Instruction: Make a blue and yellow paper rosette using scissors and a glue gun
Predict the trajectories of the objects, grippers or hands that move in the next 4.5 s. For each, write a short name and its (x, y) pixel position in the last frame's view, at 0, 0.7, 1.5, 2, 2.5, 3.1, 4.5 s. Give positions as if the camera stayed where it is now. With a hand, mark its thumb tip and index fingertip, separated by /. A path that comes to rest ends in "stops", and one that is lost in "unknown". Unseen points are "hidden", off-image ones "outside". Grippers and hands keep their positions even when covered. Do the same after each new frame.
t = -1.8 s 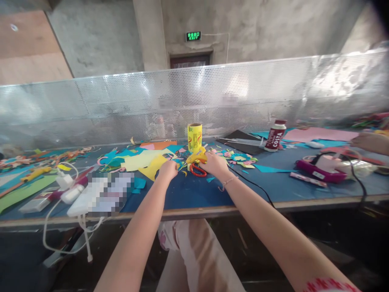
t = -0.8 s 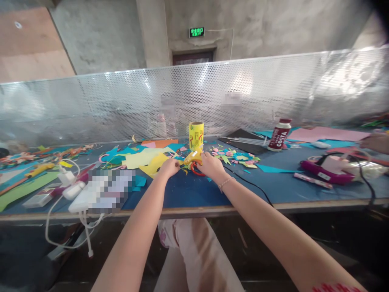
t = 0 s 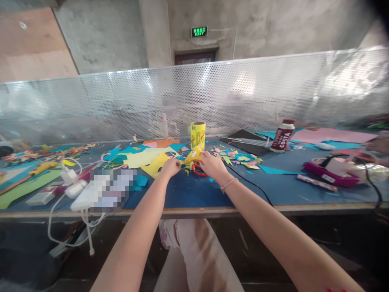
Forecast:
right hand: (202, 161)/(199, 156) (202, 162)/(202, 156) (205, 158)/(208, 154) (205, 158)/(209, 155) (204, 162)/(206, 158) (202, 162)/(201, 156) (201, 161)/(196, 154)

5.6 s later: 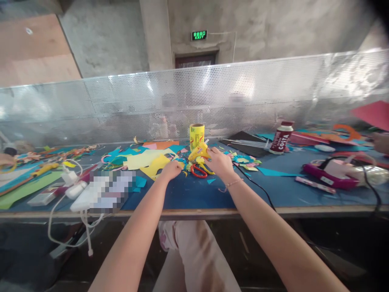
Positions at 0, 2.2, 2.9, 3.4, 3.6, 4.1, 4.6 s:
yellow glue gun: (199, 153) (197, 155) (195, 158) (193, 157) stops
right hand: (204, 158)/(206, 151) (202, 161)/(204, 155) (201, 164)/(201, 157) (200, 164)/(199, 157) stops

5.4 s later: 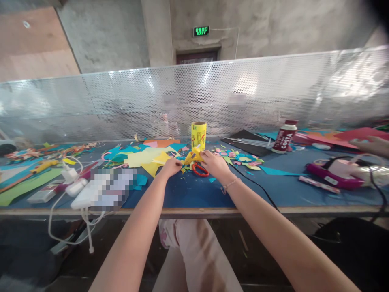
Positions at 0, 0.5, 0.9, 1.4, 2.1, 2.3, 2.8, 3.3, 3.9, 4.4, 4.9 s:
yellow glue gun: (194, 156) (194, 156) (195, 157) (201, 152) (201, 152) (201, 152) (201, 153) stops
right hand: (202, 162)/(200, 155) (203, 161)/(199, 154) (203, 161)/(200, 153) (207, 158)/(207, 151) (207, 158)/(208, 151) (207, 158)/(208, 152) (207, 157)/(208, 151) (207, 158)/(208, 152) (207, 158)/(208, 153) stops

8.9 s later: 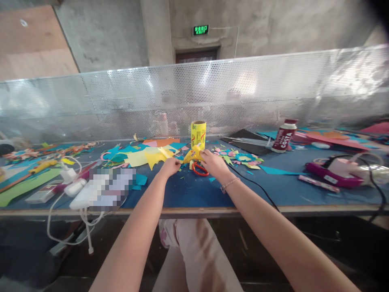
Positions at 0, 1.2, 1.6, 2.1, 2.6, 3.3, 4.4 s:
yellow glue gun: (194, 154) (199, 152) (199, 152) (200, 151) (200, 152) (203, 150) (203, 151)
right hand: (203, 161)/(199, 155) (206, 158)/(207, 152) (206, 157)/(207, 152) (207, 157)/(207, 152) (205, 158)/(209, 153) stops

